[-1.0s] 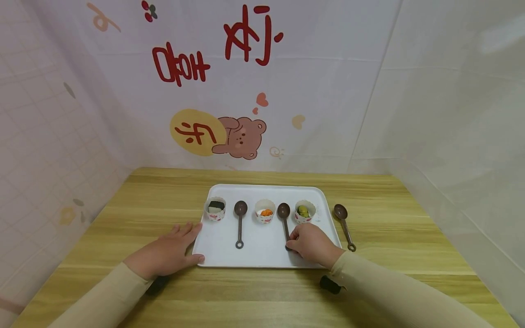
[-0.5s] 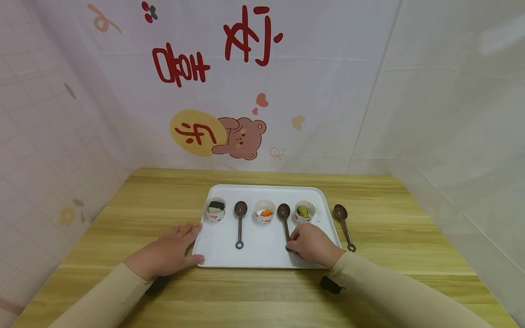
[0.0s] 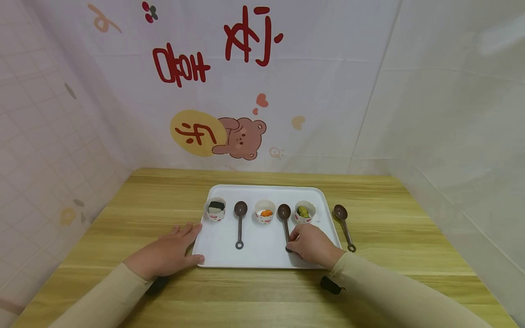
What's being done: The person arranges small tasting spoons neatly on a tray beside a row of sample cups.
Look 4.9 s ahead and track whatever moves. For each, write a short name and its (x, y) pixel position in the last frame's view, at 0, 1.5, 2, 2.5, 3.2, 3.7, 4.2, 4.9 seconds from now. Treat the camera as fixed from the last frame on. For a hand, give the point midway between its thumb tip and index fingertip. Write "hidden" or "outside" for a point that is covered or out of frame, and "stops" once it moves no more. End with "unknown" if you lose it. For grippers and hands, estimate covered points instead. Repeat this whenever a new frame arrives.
right hand: (290, 249) (294, 241) (301, 227) (302, 218) (303, 218) (307, 218) (314, 217) (325, 218)

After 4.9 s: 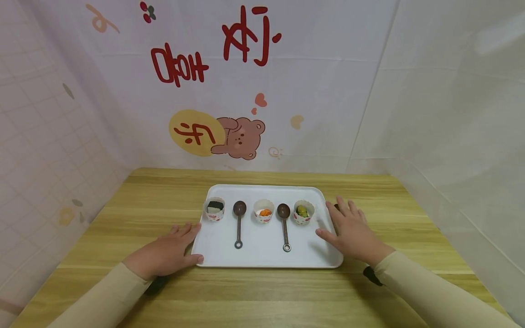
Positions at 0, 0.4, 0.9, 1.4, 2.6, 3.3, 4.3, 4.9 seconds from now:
right hand: (324, 217) (333, 219) (343, 223) (348, 228) (348, 243) (349, 244) (349, 240) (340, 238)

